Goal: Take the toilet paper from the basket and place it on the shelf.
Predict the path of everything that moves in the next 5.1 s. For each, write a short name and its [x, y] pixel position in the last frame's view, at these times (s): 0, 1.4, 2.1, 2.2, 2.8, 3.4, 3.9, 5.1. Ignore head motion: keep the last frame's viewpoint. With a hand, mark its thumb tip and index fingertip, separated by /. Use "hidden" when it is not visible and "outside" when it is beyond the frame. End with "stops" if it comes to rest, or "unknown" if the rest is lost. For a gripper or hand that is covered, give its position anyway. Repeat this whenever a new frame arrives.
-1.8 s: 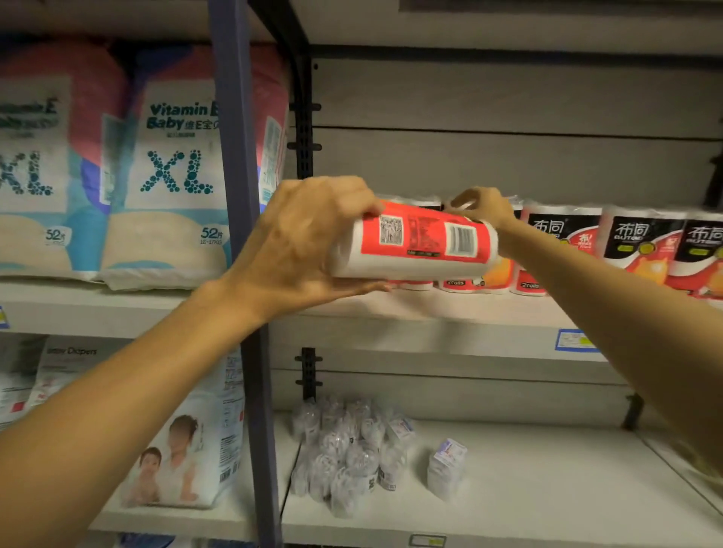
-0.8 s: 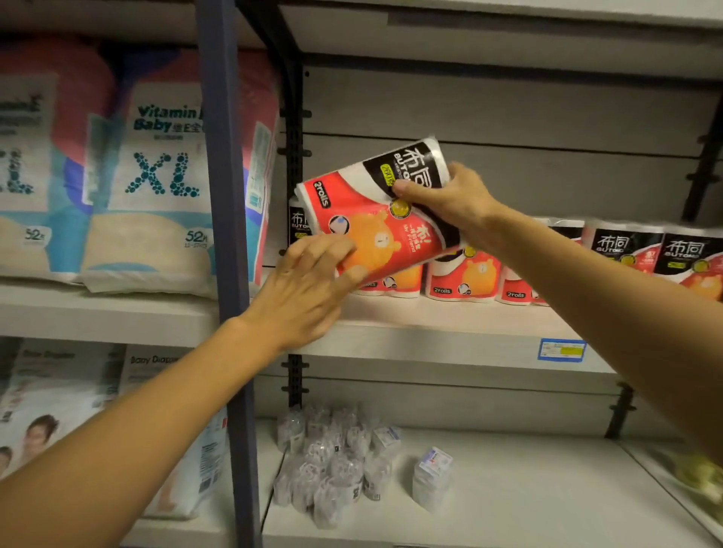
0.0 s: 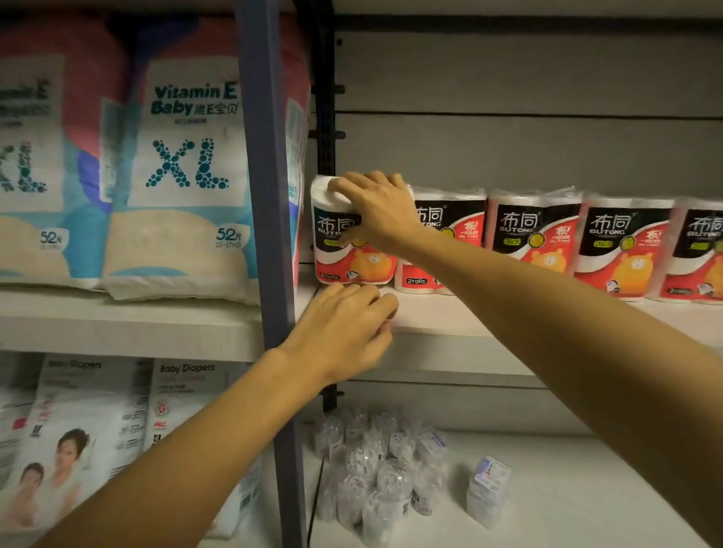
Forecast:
left hand: [387, 325]/[381, 319] [518, 305]/[508, 304] [647, 457]/[631, 443] [641, 485]/[629, 471] outside outside outside outside
right hand: [337, 238]/[331, 188] [571, 241]/[572, 243] [673, 407]/[674, 409] [673, 445]/[668, 443] outside outside outside outside

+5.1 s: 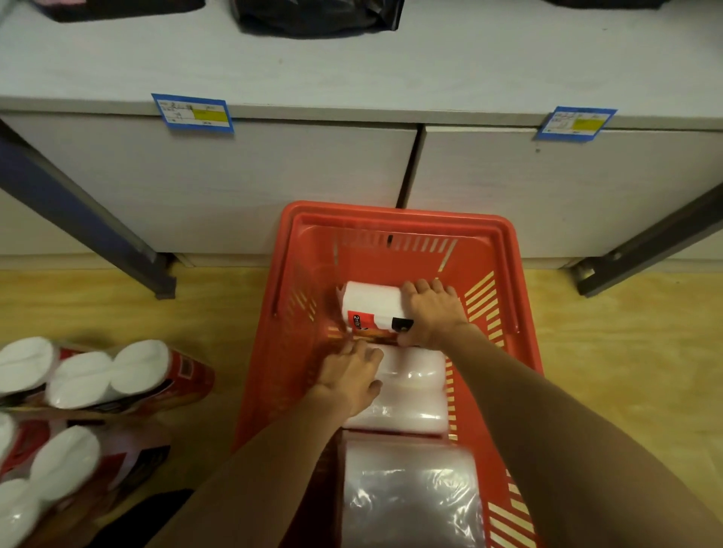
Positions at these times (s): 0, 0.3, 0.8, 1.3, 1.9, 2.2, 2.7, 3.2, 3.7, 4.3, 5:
red and black two-roll toilet paper pack: [386, 311] [392, 302] [396, 294] [412, 293] [447, 195] outside hidden hidden hidden hidden hidden
red and black two-roll toilet paper pack: [398, 389] [398, 389] [400, 394] [403, 402] [385, 322] [356, 133] hidden hidden hidden hidden hidden
left hand: [380, 376]/[375, 351] [382, 379]/[381, 337] [387, 392]/[382, 341] [375, 420]/[383, 359] [326, 356]/[339, 263] [161, 186]/outside unknown
right hand: [395, 334]/[405, 286] [397, 322]/[413, 276] [401, 319]/[418, 269] [406, 325]/[438, 257] [437, 213]/[512, 120] unknown

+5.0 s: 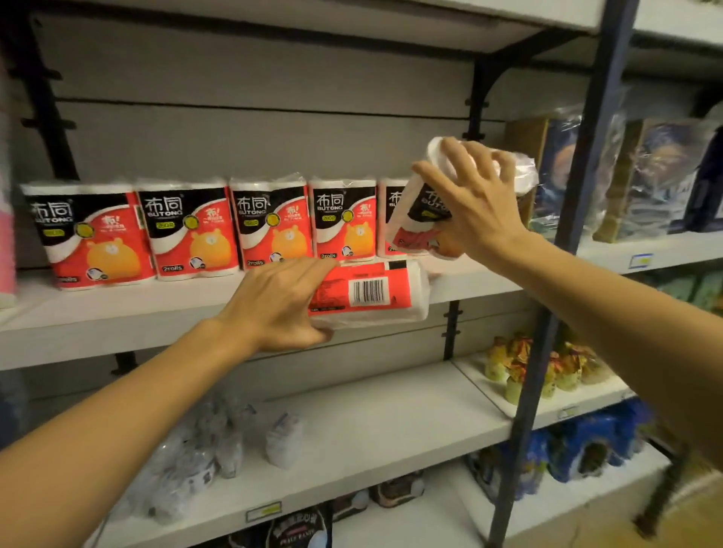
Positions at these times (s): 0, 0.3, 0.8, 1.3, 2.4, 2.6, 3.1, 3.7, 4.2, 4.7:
red and black two-roll toilet paper pack: [454, 203] [505, 194] [496, 207] [486, 215] stops
red and black two-roll toilet paper pack: [359, 294] [427, 286] [449, 265] [451, 257] [421, 167] [416, 193] [420, 221] [419, 221] [435, 218] [422, 221]
left hand: [325, 328]/[330, 265] [396, 310]/[404, 254] [440, 248]/[450, 232] [442, 237]/[454, 221] [424, 230]/[420, 196] [407, 233]/[401, 210] [397, 237]/[391, 220] [410, 243]/[407, 225] [384, 266]/[379, 243] [252, 344]/[248, 311]
right hand: [442, 228]/[428, 166] [499, 218]/[472, 169] [487, 222]/[465, 185] [477, 224]/[454, 184] [439, 158]/[454, 117] [430, 188]/[422, 146] [429, 201]/[409, 176] [423, 211]/[416, 176] [408, 218]/[414, 205] [333, 279]/[339, 261]

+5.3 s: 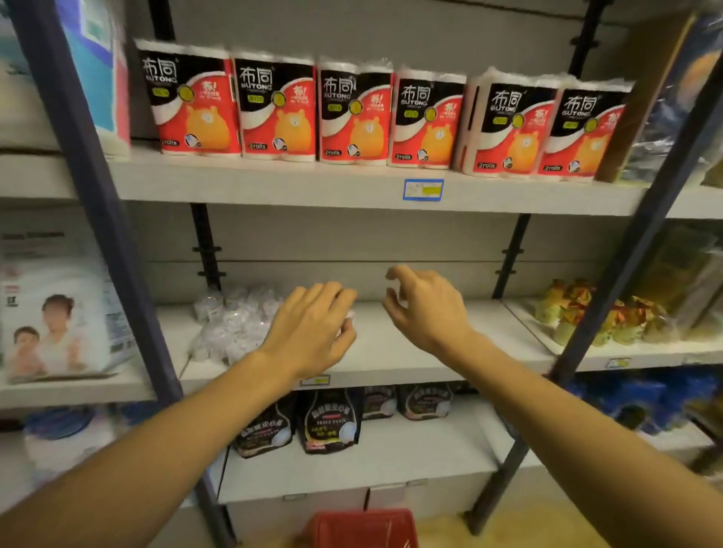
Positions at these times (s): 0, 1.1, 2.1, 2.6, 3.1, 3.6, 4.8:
red and black two-roll toilet paper pack: hidden outside outside outside outside outside [381, 482]
red and black two-roll toilet paper pack: hidden hidden outside outside outside outside [361, 515]
left hand: [346, 321]/[345, 303] outside outside outside outside outside [351, 541]/[353, 483]
right hand: [386, 288]/[388, 273] outside/[365, 537] outside outside outside outside/[385, 539] [359, 482]/[382, 447]

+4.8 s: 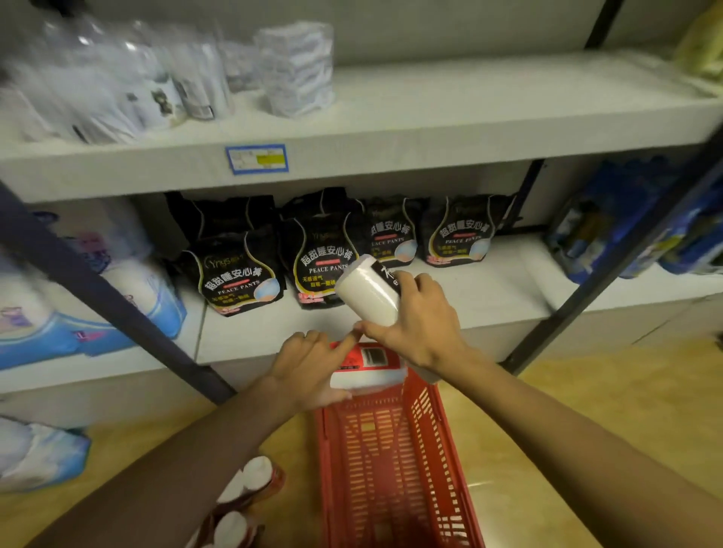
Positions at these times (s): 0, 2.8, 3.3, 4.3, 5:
red and black two-roll toilet paper pack: [386, 307] hidden hidden outside outside

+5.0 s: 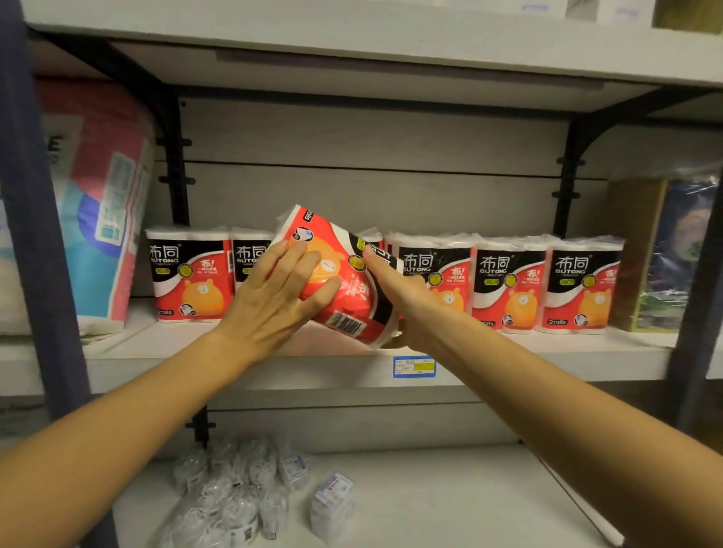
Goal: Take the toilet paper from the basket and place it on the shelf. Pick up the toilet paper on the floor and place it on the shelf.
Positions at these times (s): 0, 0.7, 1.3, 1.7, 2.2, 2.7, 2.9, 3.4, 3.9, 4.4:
red and black two-roll toilet paper pack: [337, 275] [353, 234] [351, 268] [351, 267] [352, 283] [352, 282] [352, 281] [355, 279] [355, 279] hidden
left hand: [297, 292]/[331, 268] [305, 283]/[341, 261] [276, 306]/[292, 278] [284, 316]/[297, 285] [302, 318]/[312, 293] [304, 328]/[311, 300] [295, 349]/[307, 316] [256, 402]/[268, 374] [45, 542]/[59, 512] outside
right hand: [358, 247]/[392, 281] [361, 225]/[407, 212] [353, 275]/[336, 229] [345, 261]/[331, 219] [350, 274]/[337, 235] [351, 283]/[334, 229] [358, 295]/[351, 248] [310, 341]/[315, 342] [114, 469]/[130, 463] outside

